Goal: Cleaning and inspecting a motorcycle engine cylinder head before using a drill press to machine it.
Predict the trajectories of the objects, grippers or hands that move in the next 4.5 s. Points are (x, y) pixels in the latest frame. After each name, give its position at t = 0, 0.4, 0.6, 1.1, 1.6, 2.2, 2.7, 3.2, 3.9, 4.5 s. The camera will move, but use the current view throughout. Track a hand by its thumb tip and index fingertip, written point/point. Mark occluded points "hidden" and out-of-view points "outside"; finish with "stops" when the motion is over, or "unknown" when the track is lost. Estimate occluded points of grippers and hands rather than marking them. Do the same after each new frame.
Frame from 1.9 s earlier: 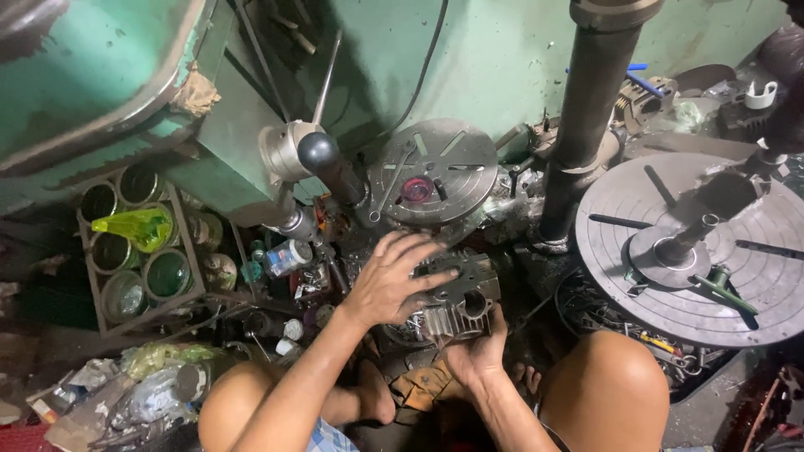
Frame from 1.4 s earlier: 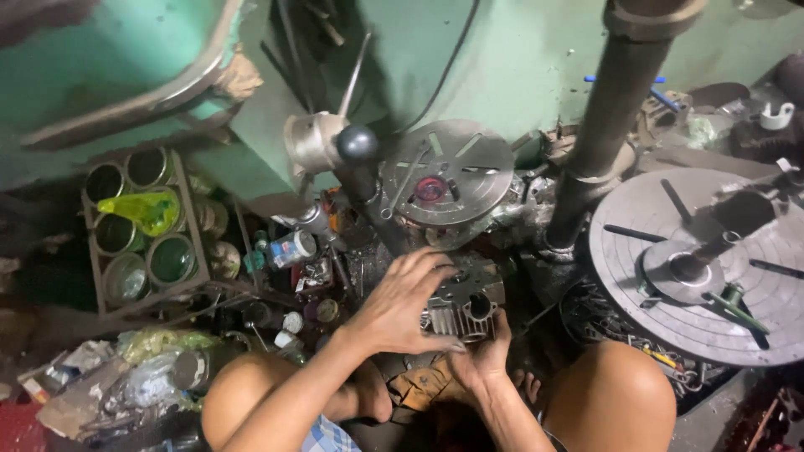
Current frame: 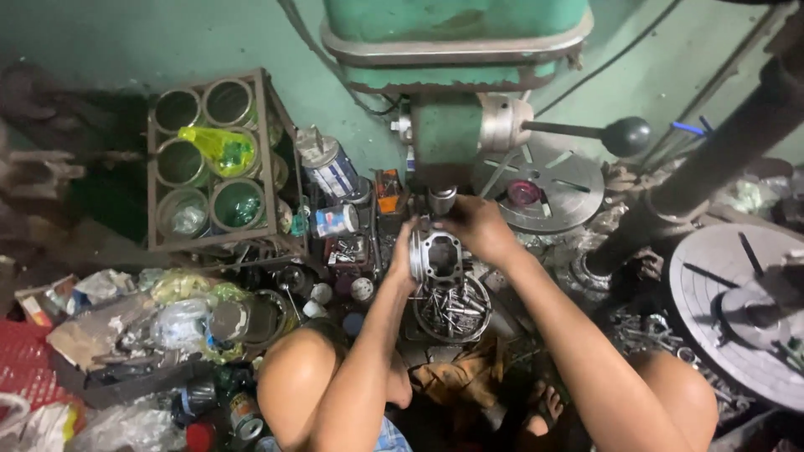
steel combination wrench: (498, 173) (498, 173) (498, 173) (498, 173) (498, 173) (498, 173) (498, 173) (498, 173) (576, 250) (418, 275)
left hand: (420, 213)/(436, 223) (418, 212)/(431, 226) (415, 215)/(434, 228) (419, 216)/(436, 226) (419, 215)/(434, 229) (407, 218)/(419, 230) (404, 218)/(418, 229) (404, 215)/(416, 225) (406, 218)/(419, 232) (408, 220)/(417, 214)
right hand: (432, 224)/(440, 219) (438, 226)/(444, 222) (436, 232)/(445, 221) (429, 224)/(449, 209) (432, 226)/(444, 219) (430, 227)/(442, 223) (430, 234)/(440, 223) (475, 221)/(470, 208) (565, 205)/(546, 213) (406, 279)/(397, 270)

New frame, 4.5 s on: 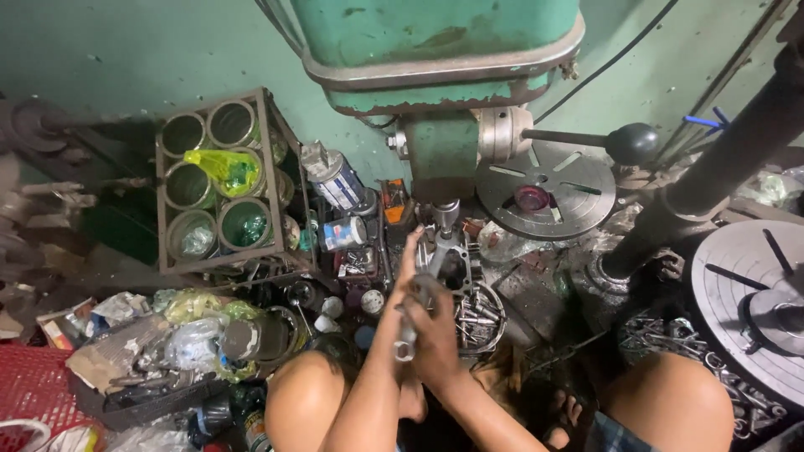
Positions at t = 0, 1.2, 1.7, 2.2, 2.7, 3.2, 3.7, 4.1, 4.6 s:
steel combination wrench: (425, 291) (506, 221) (489, 188) hidden hidden hidden hidden hidden hidden
left hand: (412, 234)/(422, 226) (423, 221)/(435, 237) (426, 218)/(436, 234) (422, 223)/(426, 238) (372, 126)/(326, 95) (433, 204)/(427, 209) (445, 223)/(431, 226) (455, 218)/(436, 225) (443, 247)/(427, 227)
right hand: (409, 300)/(401, 289) (526, 210)/(515, 226) (495, 210)/(503, 203) (558, 158)/(555, 160) (447, 265)/(469, 261) (463, 259)/(472, 252) (462, 249)/(477, 238) stops

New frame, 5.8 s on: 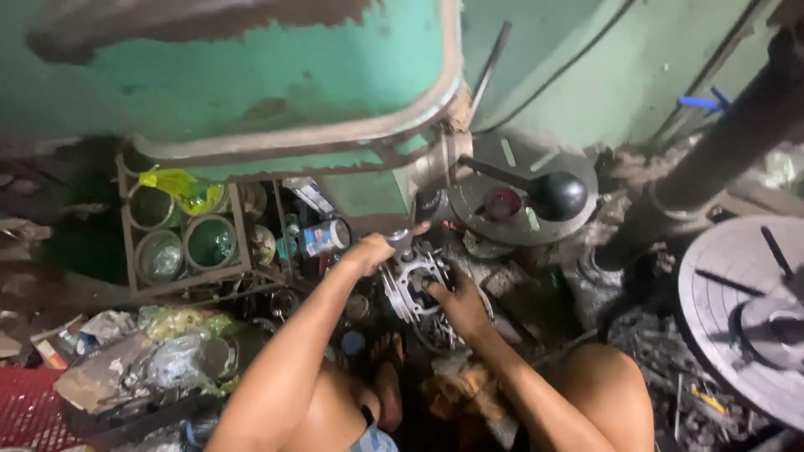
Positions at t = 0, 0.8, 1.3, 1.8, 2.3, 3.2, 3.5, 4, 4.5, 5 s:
finned aluminium motorcycle cylinder head: (416, 285) (420, 280) (415, 283) (419, 282) (440, 290) (448, 282) (446, 284) (416, 283) stops
left hand: (426, 241)/(400, 240) (438, 232)/(404, 233) (439, 231)/(406, 236) (439, 228)/(406, 228) (469, 283)/(472, 267) (512, 220)/(503, 208) (513, 226)/(508, 207) (523, 282)/(526, 240) (387, 259)/(396, 265) (377, 267)/(392, 269)
right hand: (417, 276)/(446, 258) (427, 274)/(446, 252) (419, 277)/(440, 256) (424, 278)/(440, 264) (438, 283)/(445, 267) (462, 286)/(464, 275) (462, 287)/(464, 274) (439, 287)/(445, 276) (423, 287)/(434, 278) (419, 289)/(434, 279)

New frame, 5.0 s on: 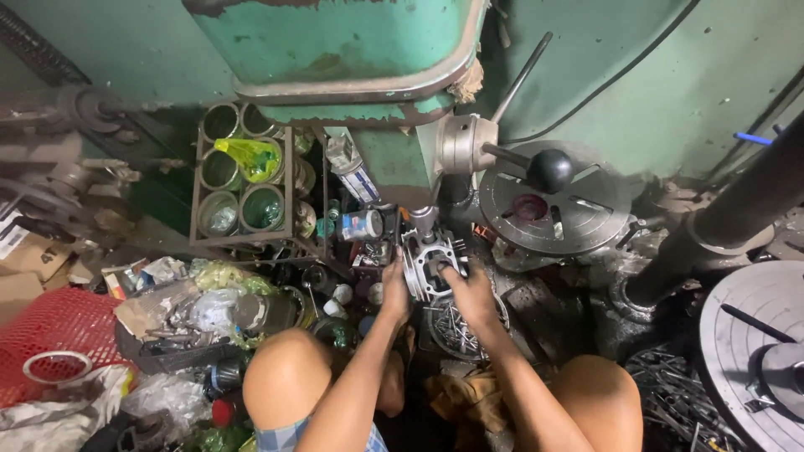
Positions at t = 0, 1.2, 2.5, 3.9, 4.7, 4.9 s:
left hand: (402, 247)/(416, 253) (456, 204)/(435, 208) (469, 204)/(429, 214) (468, 209)/(433, 216) stops
right hand: (434, 266)/(451, 263) (434, 254)/(457, 251) (447, 261)/(463, 255) (440, 260)/(456, 252) (443, 258)/(460, 251) (438, 254)/(455, 246)

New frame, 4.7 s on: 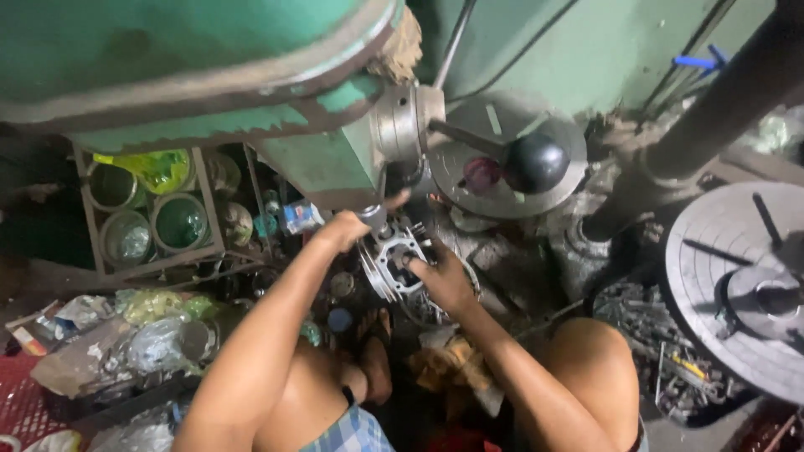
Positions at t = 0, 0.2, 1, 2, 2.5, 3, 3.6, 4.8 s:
left hand: (417, 198)/(380, 207) (417, 195)/(381, 205) (417, 202)/(380, 210) (419, 204)/(384, 210) (397, 206)/(387, 210) (402, 207)/(386, 214) stops
right hand: (404, 257)/(420, 241) (397, 256)/(415, 238) (398, 260)/(415, 243) (397, 256)/(412, 239) (422, 251)/(434, 241) stops

